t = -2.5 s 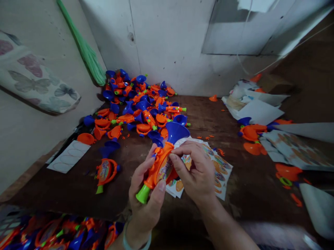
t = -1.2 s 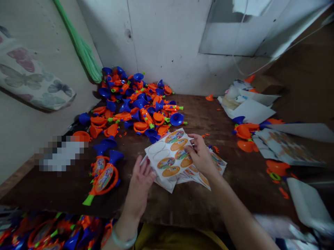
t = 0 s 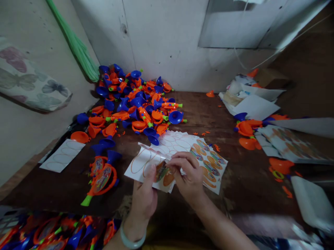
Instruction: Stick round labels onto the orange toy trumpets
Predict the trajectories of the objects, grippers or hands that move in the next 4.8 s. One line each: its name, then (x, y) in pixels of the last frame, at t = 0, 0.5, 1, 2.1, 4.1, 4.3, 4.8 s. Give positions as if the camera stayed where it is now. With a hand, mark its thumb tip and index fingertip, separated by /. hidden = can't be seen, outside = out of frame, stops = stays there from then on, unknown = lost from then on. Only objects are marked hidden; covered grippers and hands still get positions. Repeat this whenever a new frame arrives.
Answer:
orange toy trumpet with blue bell: hidden hidden hidden (167, 167) (159, 162) (160, 162) (151, 163)
white sheet of oval stickers: (152, 169) (152, 160) (165, 161) (160, 149) stops
orange oval sticker: hidden (166, 173) hidden (178, 220) (165, 164) (163, 164) hidden
colorful oval sticker: (161, 171) (170, 146) hidden (188, 119) (191, 129) (201, 118) (159, 136)
left hand: (153, 160)/(150, 151) (146, 158)/(144, 148) (153, 160)/(155, 156) (140, 184)/(166, 163) (156, 170)/(146, 166) (154, 164)/(147, 156) (156, 168)/(144, 148)
right hand: (171, 164)/(167, 167) (174, 165)/(181, 150) (168, 194)/(162, 202) (185, 186)/(200, 133) (177, 149)/(208, 133) (175, 147)/(199, 124) (153, 209)/(156, 171)

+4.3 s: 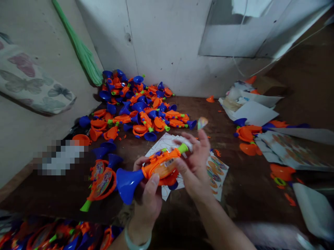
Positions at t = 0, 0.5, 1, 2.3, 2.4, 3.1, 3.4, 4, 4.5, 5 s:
orange toy trumpet with blue bell: (103, 183) (103, 183) (103, 183) (103, 183) (103, 183) (103, 183) (103, 183) (103, 183) (103, 183) (79, 191)
orange toy trumpet with blue bell: (99, 169) (99, 169) (99, 169) (99, 169) (99, 169) (99, 169) (99, 169) (99, 169) (99, 169) (80, 173)
orange toy trumpet with blue bell: (162, 166) (150, 168) (150, 169) (151, 166) (151, 166) (149, 166) (148, 167) (148, 169) (146, 174) (113, 167)
white sheet of oval stickers: (159, 149) (159, 149) (159, 149) (159, 149) (159, 149) (159, 149) (159, 149) (159, 149) (159, 149) (158, 169)
colorful oval sticker: (202, 124) (163, 140) (162, 169) (161, 169) (161, 169) (161, 168) (160, 169) (157, 172) (153, 173) (135, 171)
left hand: (156, 169)/(148, 160) (158, 173)/(146, 152) (162, 183)/(147, 156) (153, 173)/(145, 157) (154, 173)/(146, 157) (155, 174)/(146, 157) (154, 174)/(145, 157) (154, 179)/(144, 162) (147, 182)/(136, 166) (123, 182)/(128, 173)
right hand: (177, 152)/(200, 129) (156, 214)/(159, 175) (165, 166)/(177, 162) (161, 170)/(171, 165) (161, 170)/(171, 165) (161, 168)/(174, 163) (161, 169)/(172, 164) (163, 161)/(166, 163) (174, 146)/(188, 134) (167, 161)/(165, 149)

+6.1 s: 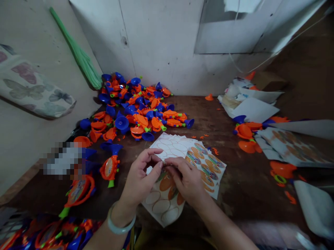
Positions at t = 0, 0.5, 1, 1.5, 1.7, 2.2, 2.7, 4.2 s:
white sheet of oval stickers: (164, 194) (160, 177) (164, 180) (168, 180) (169, 179) (169, 181) (167, 167) (167, 167)
left hand: (163, 162)/(162, 152) (161, 154)/(157, 146) (167, 157)/(162, 150) (171, 152)/(163, 148) (172, 152)/(164, 148) (170, 152)/(162, 147) (161, 134)/(161, 129) (159, 174)/(154, 153)
right hand: (170, 164)/(163, 163) (166, 191)/(160, 198) (173, 168)/(170, 153) (176, 166)/(174, 158) (179, 166)/(177, 160) (177, 163)/(175, 162) (184, 181)/(176, 183) (174, 155)/(219, 127)

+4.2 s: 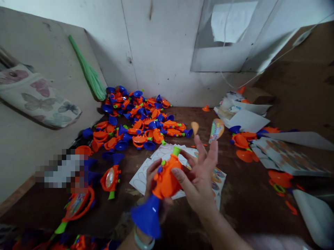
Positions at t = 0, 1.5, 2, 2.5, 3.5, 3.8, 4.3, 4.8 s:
orange toy trumpet with blue bell: (166, 179) (161, 170) (160, 171) (158, 173) (154, 172) stops
orange oval sticker: (195, 128) (165, 174) (165, 174) (161, 173) hidden hidden hidden hidden
colorful oval sticker: (217, 130) (195, 138) (189, 141) (206, 126) (155, 177) (155, 177) (157, 175) (155, 177)
left hand: (162, 183)/(156, 163) (160, 178)/(152, 170) (160, 180)/(152, 172) (157, 179)/(149, 173) (156, 184)/(147, 159) (156, 187)/(149, 161) (156, 180)/(149, 162) (155, 182)/(148, 165)
right hand: (176, 164)/(215, 138) (172, 169)/(206, 145) (176, 163)/(203, 151) (177, 155)/(211, 138) (165, 167)/(170, 165) (164, 167)/(169, 166) (163, 167)/(168, 167) (162, 164)/(165, 161)

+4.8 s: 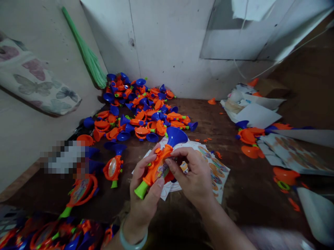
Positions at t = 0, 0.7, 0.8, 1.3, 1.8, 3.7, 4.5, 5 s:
orange toy trumpet with blue bell: (159, 165) (103, 166) stops
orange toy trumpet with blue bell: (142, 131) (142, 131) (142, 131) (142, 131) (142, 131) (142, 131) (140, 122) (165, 161)
white sheet of oval stickers: hidden (167, 168) (168, 167) (162, 180) (165, 185) (176, 172) (177, 184) (177, 184)
colorful oval sticker: (162, 171) (133, 168) (128, 168) (103, 165) stops
orange oval sticker: hidden hidden hidden hidden hidden (181, 171) (185, 170) (191, 169)
colorful oval sticker: hidden hidden hidden hidden hidden hidden (203, 159) (215, 135)
left hand: (161, 175)/(153, 158) (125, 169)/(123, 157) (141, 166)/(140, 152) (167, 155)/(165, 144) (169, 162)/(164, 151) (171, 143)/(167, 140) (151, 124)/(148, 120) (156, 162)/(151, 156)
right hand: (168, 157)/(172, 155) (177, 164)/(176, 151) (178, 163)/(175, 150) (175, 171)/(173, 163) (175, 178)/(171, 178) (191, 165)/(190, 158) (199, 164)/(209, 150) (210, 158)/(239, 138)

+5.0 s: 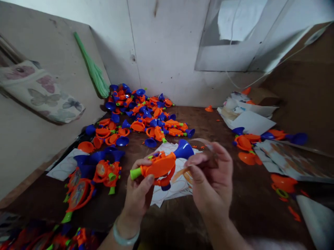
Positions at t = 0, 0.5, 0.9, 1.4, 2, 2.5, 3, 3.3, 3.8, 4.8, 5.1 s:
orange oval sticker: (180, 174) (208, 176) (171, 176) (167, 174) (168, 172) (166, 169) (161, 170) (161, 168) hidden hidden hidden
colorful oval sticker: (201, 142) (192, 135) (199, 134) (194, 138) (193, 137) (187, 137) (186, 135) hidden hidden (158, 172) (158, 172)
right hand: (197, 163)/(220, 144) (198, 156)/(190, 139) (181, 164)/(210, 138) (175, 165)/(202, 142) (176, 164)/(202, 142) (174, 162)/(198, 142) (171, 159)/(193, 141) (181, 149)/(212, 132) (151, 194)/(164, 153) (161, 164)/(163, 163) (161, 163)/(162, 162)

